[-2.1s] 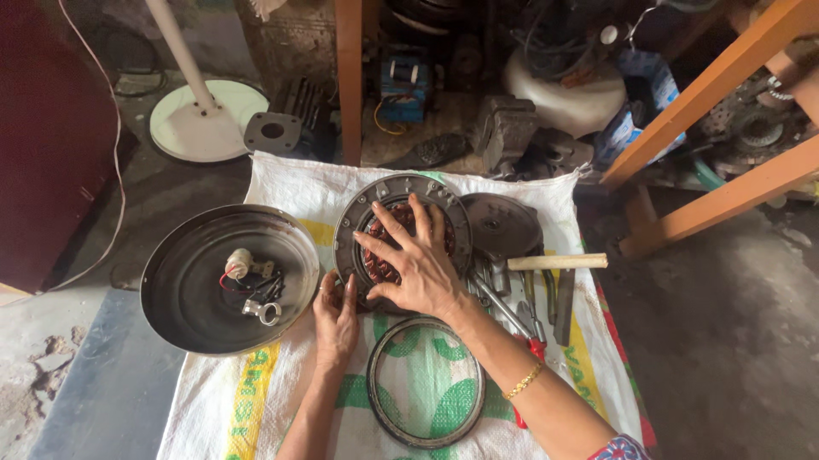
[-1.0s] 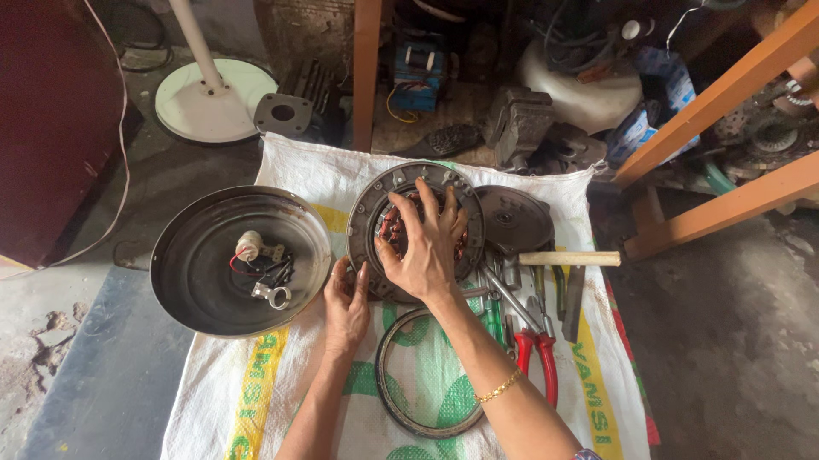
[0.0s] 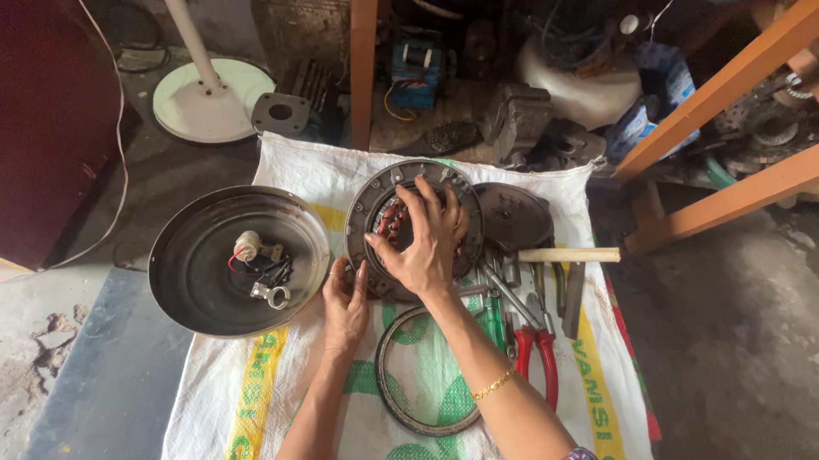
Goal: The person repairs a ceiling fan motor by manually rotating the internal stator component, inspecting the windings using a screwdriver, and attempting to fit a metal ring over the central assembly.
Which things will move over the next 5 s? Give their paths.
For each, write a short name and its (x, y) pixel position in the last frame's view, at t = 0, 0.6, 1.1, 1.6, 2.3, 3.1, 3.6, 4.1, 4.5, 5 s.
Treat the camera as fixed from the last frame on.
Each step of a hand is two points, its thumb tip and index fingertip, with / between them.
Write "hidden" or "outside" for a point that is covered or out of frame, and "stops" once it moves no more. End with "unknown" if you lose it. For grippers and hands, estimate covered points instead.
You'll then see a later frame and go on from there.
right hand: (366, 238)/(400, 190) (370, 265)/(404, 189) (369, 257)/(413, 190) (370, 258)/(422, 191) (380, 273)/(429, 194) (374, 245)/(456, 197) (375, 239)/(452, 199) (370, 264)/(445, 188) (370, 254)/(445, 182) (367, 252)/(443, 189)

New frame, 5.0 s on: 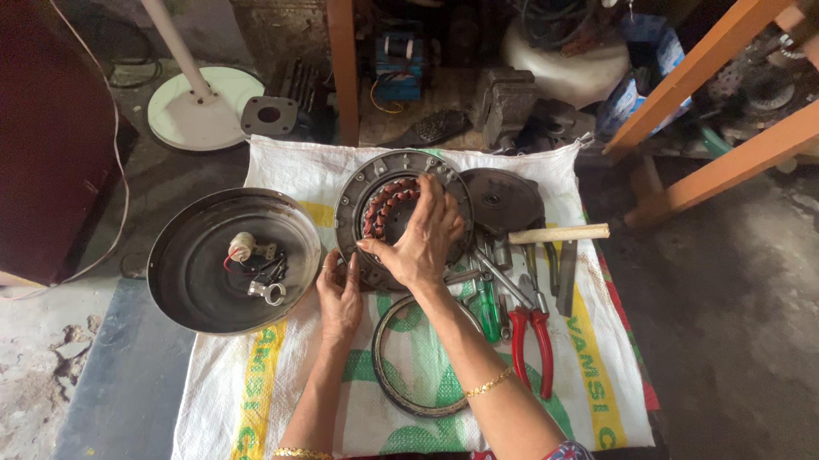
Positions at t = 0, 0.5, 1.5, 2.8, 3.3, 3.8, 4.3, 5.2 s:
right hand: (355, 244)/(425, 177) (365, 274)/(408, 172) (362, 258)/(413, 170) (353, 236)/(425, 169) (367, 235)/(426, 176) (375, 210)/(428, 177) (362, 265)/(418, 179) (360, 261)/(428, 175)

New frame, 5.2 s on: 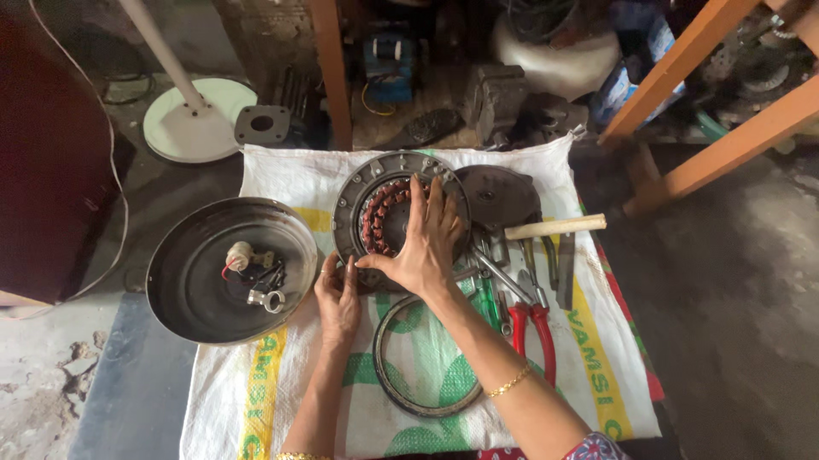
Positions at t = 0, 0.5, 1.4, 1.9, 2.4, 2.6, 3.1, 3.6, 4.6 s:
right hand: (357, 265)/(420, 176) (356, 253)/(421, 176) (359, 270)/(428, 179) (350, 244)/(419, 174) (350, 235)/(417, 176) (352, 251)/(435, 181) (355, 249)/(424, 173) (382, 213)/(428, 171) (361, 232)/(431, 178)

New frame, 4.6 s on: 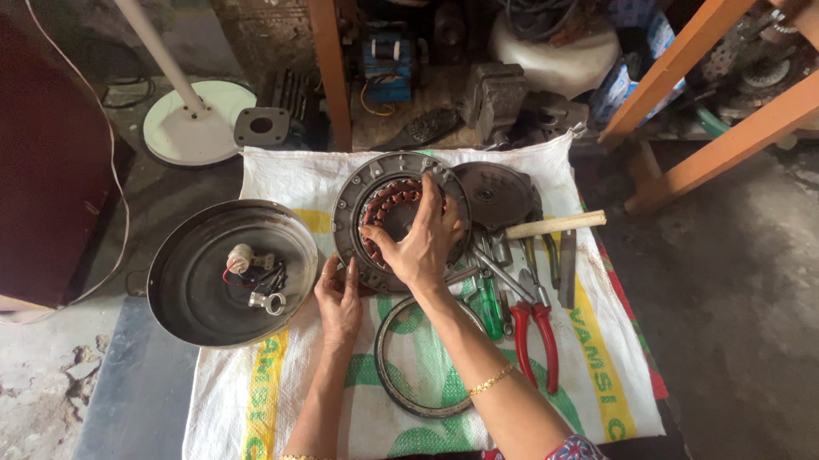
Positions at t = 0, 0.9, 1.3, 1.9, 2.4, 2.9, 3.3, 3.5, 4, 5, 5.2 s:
left hand: (353, 263)/(347, 250) (351, 264)/(340, 252) (352, 261)/(341, 249) (353, 260)/(341, 247) (353, 201)/(323, 176) (407, 146)/(377, 163) (430, 157)/(398, 160) (420, 154)/(397, 158) (386, 131)/(397, 121) (390, 143)/(392, 127) (387, 142)/(389, 127)
right hand: (359, 232)/(429, 177) (383, 258)/(428, 179) (405, 227)/(418, 233) (400, 230)/(416, 232) (402, 226)/(422, 229) (415, 217)/(420, 236) (429, 212)/(425, 219) (433, 212)/(433, 223) (435, 206)/(443, 208) (465, 186)/(459, 206) (471, 188)/(460, 207)

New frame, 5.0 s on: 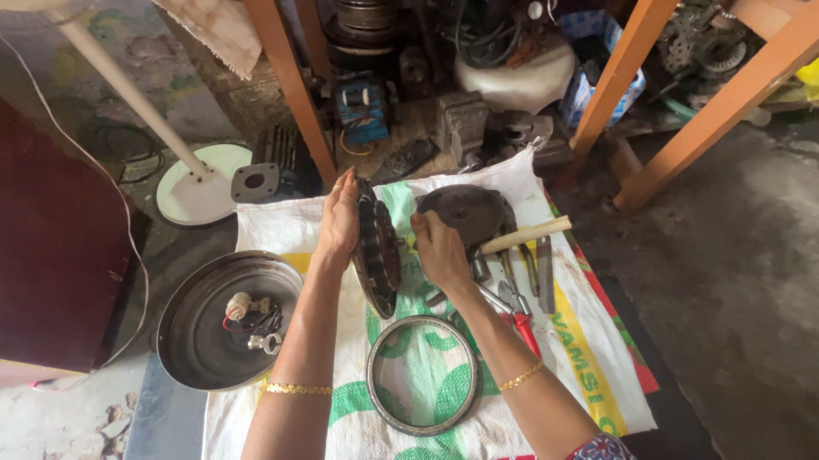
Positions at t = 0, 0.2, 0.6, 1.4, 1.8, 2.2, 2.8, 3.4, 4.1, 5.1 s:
round fan motor housing with copper-wound stator: (376, 248) (376, 247) (377, 249) (346, 258) (350, 262) (348, 260) (330, 265) stops
metal ring: (422, 376) (422, 376) (422, 376) (420, 377) (423, 347) (404, 322) (386, 326) (415, 316) (414, 312) (412, 304)
left hand: (350, 183)/(354, 168) (347, 183)/(351, 168) (353, 180)/(354, 169) (319, 198)/(313, 216) (313, 205)/(317, 226) (312, 209)/(300, 214) (381, 334)/(385, 329) (431, 338)/(422, 327) (402, 314)/(420, 319) (400, 299)/(417, 302)
right hand: (416, 214)/(419, 232) (422, 215)/(421, 232) (402, 309)/(405, 293) (410, 327)/(420, 321) (415, 306)/(417, 290) (410, 303)/(408, 282) (434, 255)/(434, 237) (426, 287)/(421, 278) (427, 293)/(430, 307) (411, 272)/(427, 287)

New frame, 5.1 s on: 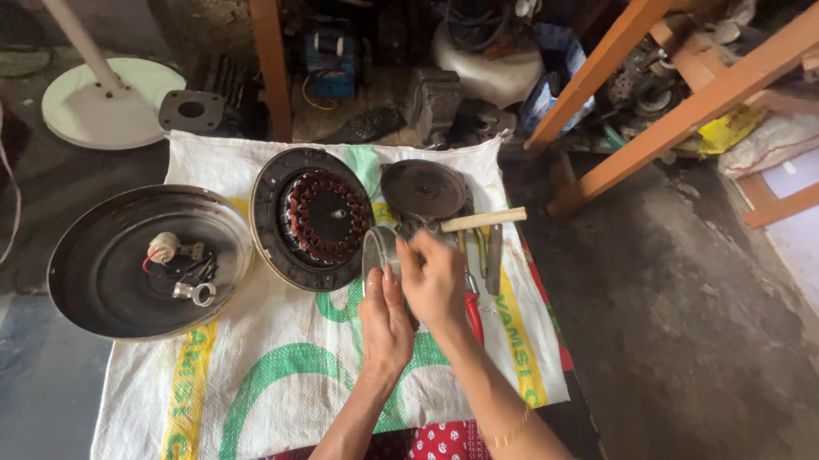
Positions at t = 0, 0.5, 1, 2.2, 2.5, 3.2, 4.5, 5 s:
metal ring: (388, 275) (391, 269) (392, 263) (391, 276) (392, 270) (403, 271) (407, 242) (402, 239)
left hand: (387, 268)/(398, 273) (387, 258)/(399, 263) (386, 248)/(398, 247) (380, 242)/(395, 267) (387, 241)/(396, 265) (392, 204)/(406, 218) (399, 201)/(404, 220) (390, 190)/(398, 210)
right hand: (400, 242)/(413, 259) (406, 258)/(415, 273) (405, 253)/(413, 267) (396, 219)/(408, 234) (413, 282)/(413, 285) (414, 218)/(424, 230) (419, 247)/(423, 258) (414, 209)/(423, 225)

